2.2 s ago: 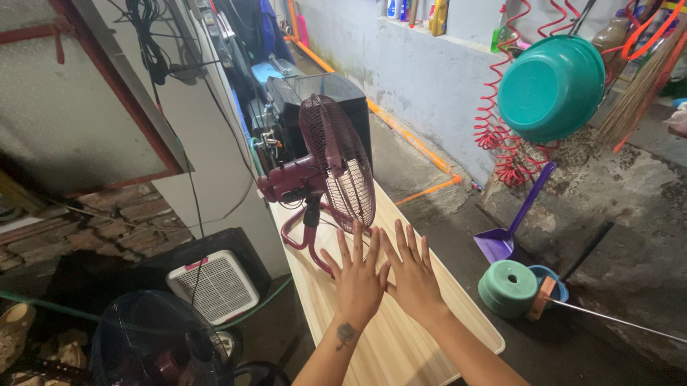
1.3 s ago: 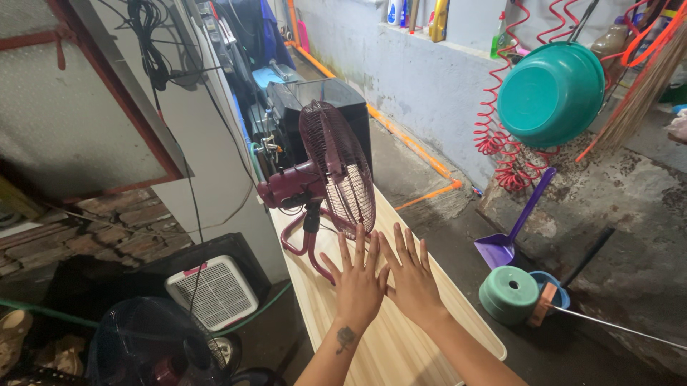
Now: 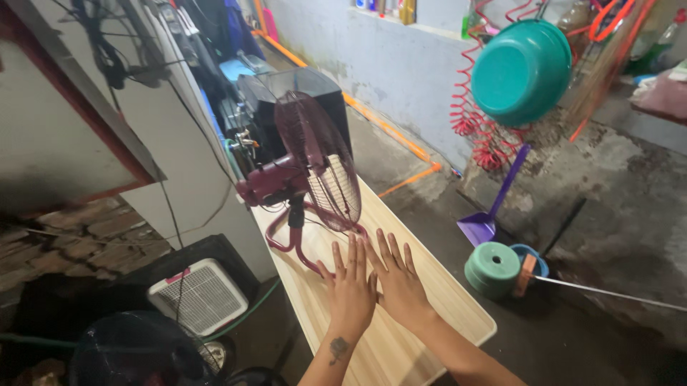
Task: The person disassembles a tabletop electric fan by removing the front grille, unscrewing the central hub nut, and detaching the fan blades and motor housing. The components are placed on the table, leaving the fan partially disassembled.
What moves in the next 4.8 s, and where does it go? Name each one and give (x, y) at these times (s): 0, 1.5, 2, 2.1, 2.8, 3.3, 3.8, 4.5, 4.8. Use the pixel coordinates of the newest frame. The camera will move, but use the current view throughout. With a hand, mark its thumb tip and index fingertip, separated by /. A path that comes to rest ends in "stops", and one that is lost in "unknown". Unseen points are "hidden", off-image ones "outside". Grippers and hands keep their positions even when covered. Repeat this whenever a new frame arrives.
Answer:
maroon tabletop fan: (294, 176) (294, 176) (294, 176) (294, 176) (294, 176) (294, 176) (280, 175) (273, 176) (272, 179)
maroon wire front grille: (335, 163) (335, 163) (335, 163) (335, 163) (335, 163) (335, 163) (323, 142) (312, 138) (312, 140)
left hand: (374, 272)/(359, 240) (383, 183)/(356, 176) (348, 170)/(320, 171) (340, 164)/(313, 164) (293, 151)/(277, 142) (287, 163)/(273, 155) (290, 160)/(267, 147) (290, 147)/(269, 133) (289, 148)/(268, 138)
right hand: (370, 291)/(368, 240) (402, 194)/(388, 164) (364, 175)/(345, 148) (352, 167)/(333, 139) (288, 152)/(263, 129) (293, 156)/(270, 138) (255, 139)/(243, 138) (247, 140)/(242, 145) (243, 141)/(241, 147)

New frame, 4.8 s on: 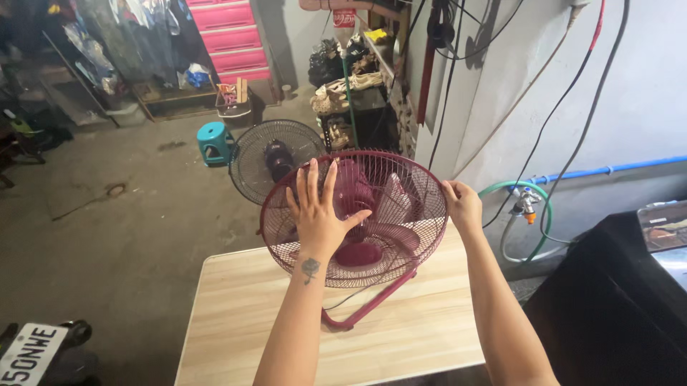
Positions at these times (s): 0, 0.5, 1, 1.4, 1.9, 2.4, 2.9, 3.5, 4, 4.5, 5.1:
maroon tabletop fan: (354, 209) (354, 208) (365, 210) (349, 206) (349, 207) (349, 212) (347, 209) (346, 213) (344, 218) (354, 213) (347, 215)
left hand: (369, 214)/(331, 164) (371, 213)/(333, 163) (401, 210)/(369, 152) (438, 210)/(424, 171) (441, 210)/(426, 172) (441, 213)/(426, 176) (440, 213)/(426, 178) (430, 221)/(436, 183) (292, 246)/(240, 230) (256, 232)/(266, 231) (251, 224)/(257, 222)
right hand: (443, 182)/(445, 186) (444, 181)/(448, 189) (445, 184)/(440, 188) (444, 167)/(437, 187) (450, 186)/(448, 184) (451, 191)/(449, 195) (450, 197)/(449, 195) (454, 199)/(445, 202) (426, 174)/(429, 168) (351, 172)/(353, 152) (349, 176)/(349, 157)

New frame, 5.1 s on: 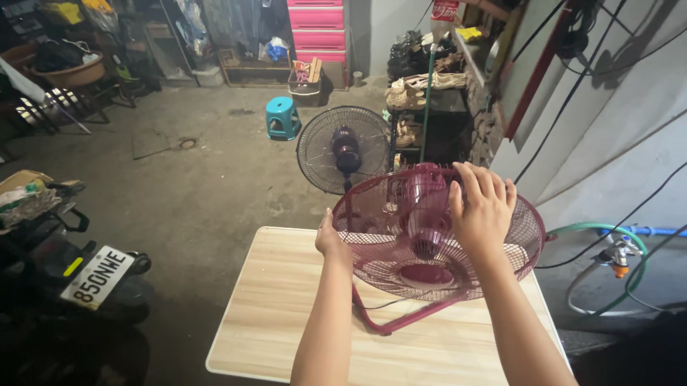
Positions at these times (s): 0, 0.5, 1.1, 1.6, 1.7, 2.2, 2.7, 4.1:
maroon tabletop fan: (427, 222) (427, 222) (436, 221) (467, 225) (471, 225) (444, 225) (442, 222) (415, 221)
maroon wire front grille: (429, 251) (428, 253) (436, 250) (451, 246) (454, 245) (426, 249) (424, 249) (413, 250)
left hand: (327, 208)/(331, 207) (323, 211)/(324, 208) (421, 230)/(374, 186) (505, 242)/(488, 174) (505, 242)/(488, 175) (507, 237)/(488, 172) (505, 240)/(485, 173) (299, 273)/(308, 271)
right hand: (454, 185)/(459, 164) (455, 189)/(460, 170) (473, 197)/(478, 169) (495, 291)/(483, 285) (480, 285)/(465, 279) (468, 283)/(456, 277) (470, 284)/(464, 275) (510, 269)/(484, 265)

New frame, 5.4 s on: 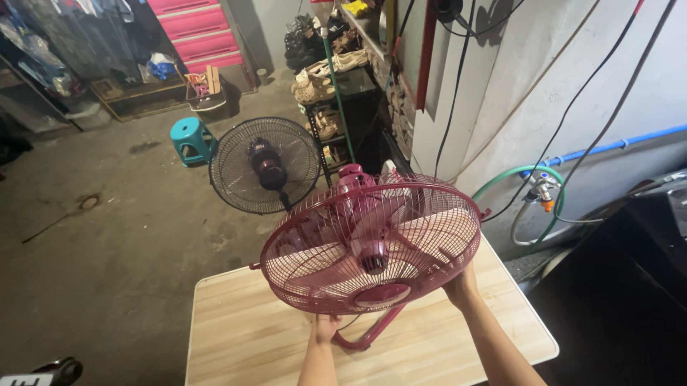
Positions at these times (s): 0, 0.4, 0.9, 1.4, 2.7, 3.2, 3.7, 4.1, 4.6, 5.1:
maroon tabletop fan: (365, 223) (366, 224) (363, 225) (367, 229) (367, 229) (367, 229) (367, 229) (367, 229) (375, 231) (391, 239)
maroon wire front grille: (376, 265) (375, 263) (371, 262) (375, 262) outside outside outside outside (242, 383) (238, 379)
left hand: (320, 288)/(333, 282) (323, 271)/(337, 263) (317, 283)/(335, 272) (261, 292)/(263, 281) outside outside outside outside outside outside
right hand: (464, 248)/(443, 247) (464, 248)/(452, 243) (464, 248)/(448, 243) (495, 240)/(482, 221) (449, 340)/(415, 334) (368, 384)/(340, 361) (327, 370)/(309, 350) (335, 341)/(329, 325) (393, 335)/(382, 306) (407, 340)/(398, 313)

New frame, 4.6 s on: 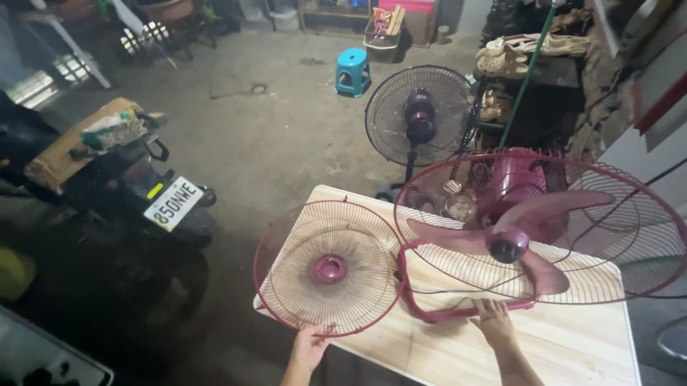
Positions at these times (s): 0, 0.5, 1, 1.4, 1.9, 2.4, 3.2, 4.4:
maroon tabletop fan: (513, 214) (525, 231) (540, 240) (540, 240) (548, 234) (539, 223) (553, 238) (559, 232)
maroon wire front grille: (328, 268) (332, 264) (367, 280) stops
left hand: (323, 321)/(327, 316) (315, 312)/(317, 312) (416, 298)/(408, 289) (448, 245)/(433, 225) (420, 218)/(424, 211) (418, 217)/(422, 213) (430, 244)/(427, 230) (554, 271)/(541, 245)
right hand: (465, 316)/(469, 287) (476, 328)/(481, 301) (500, 349)/(507, 328) outside outside outside outside (539, 292)/(579, 282)

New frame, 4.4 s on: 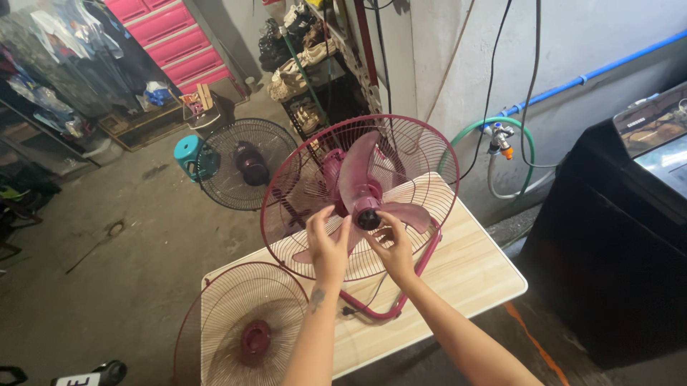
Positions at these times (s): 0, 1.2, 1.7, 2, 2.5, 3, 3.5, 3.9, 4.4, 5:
left hand: (349, 219)/(331, 208) (360, 199)/(355, 205) (358, 201)/(351, 205) (357, 201)/(353, 200) (356, 201)/(351, 197) (357, 202)/(351, 198) (363, 203)/(361, 200) (356, 203)/(355, 205) (354, 205)/(353, 206) (349, 212)/(350, 204)
right hand: (366, 236)/(379, 212) (364, 232)/(380, 217) (359, 225)/(383, 220) (359, 222)/(381, 218) (362, 222)/(382, 217) (358, 228)/(380, 216) (357, 224)/(383, 221) (378, 220)/(380, 214) (390, 216)/(379, 242) (363, 235)/(375, 215)

